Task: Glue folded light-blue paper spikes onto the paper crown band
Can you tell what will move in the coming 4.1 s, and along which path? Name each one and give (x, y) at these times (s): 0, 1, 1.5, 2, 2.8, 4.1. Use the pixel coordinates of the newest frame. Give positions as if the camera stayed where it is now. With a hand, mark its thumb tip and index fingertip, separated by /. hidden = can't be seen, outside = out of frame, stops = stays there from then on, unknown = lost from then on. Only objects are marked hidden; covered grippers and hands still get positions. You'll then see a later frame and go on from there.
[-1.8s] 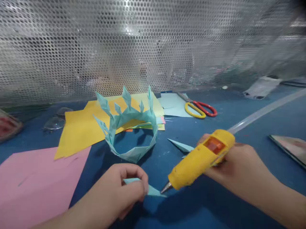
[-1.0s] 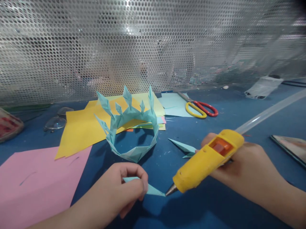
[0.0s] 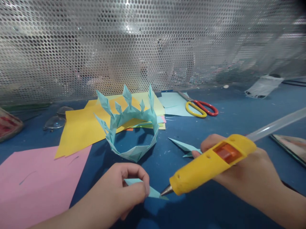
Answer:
yellow hot glue gun: (214, 163) (217, 169) (214, 166) (202, 167) (204, 173) (203, 174)
small light-blue paper spike: (145, 188) (145, 187) (145, 190) (149, 195) (153, 203) (152, 205)
left hand: (144, 191)/(143, 195) (145, 189)/(143, 193) (147, 194)/(145, 196) (149, 198)/(147, 200) (154, 208)/(149, 208) (158, 212)/(154, 213)
right hand: (199, 151)/(207, 157) (199, 150)/(207, 162) (198, 150)/(206, 160) (196, 160)/(202, 173) (199, 163)/(203, 171) (192, 166)/(200, 172)

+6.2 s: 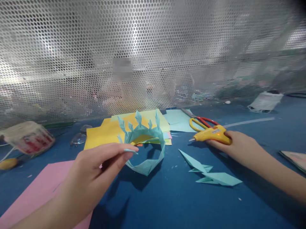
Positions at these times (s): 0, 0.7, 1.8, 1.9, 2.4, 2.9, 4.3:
small light-blue paper spike: (130, 151) (133, 157) (130, 162) (130, 162) (131, 163) (131, 165) (130, 173)
left hand: (130, 153)/(136, 153) (131, 159)/(138, 161) (130, 170)/(127, 173) (130, 169)/(126, 175) (132, 167)/(130, 173) (131, 170)/(129, 175) (131, 176)/(124, 184)

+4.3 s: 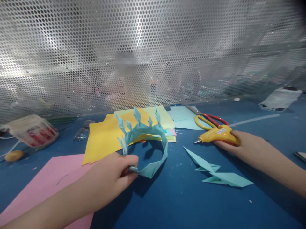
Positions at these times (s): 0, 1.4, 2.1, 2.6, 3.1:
light-blue paper crown: (146, 148) (151, 155) (154, 155) (151, 147) (158, 158)
small light-blue paper spike: (133, 169) (134, 173) (138, 172) (129, 152) (108, 151)
left hand: (135, 173)/(127, 180) (133, 179)/(131, 184) (137, 177)/(132, 184) (132, 171)/(128, 165) (123, 157)/(123, 156)

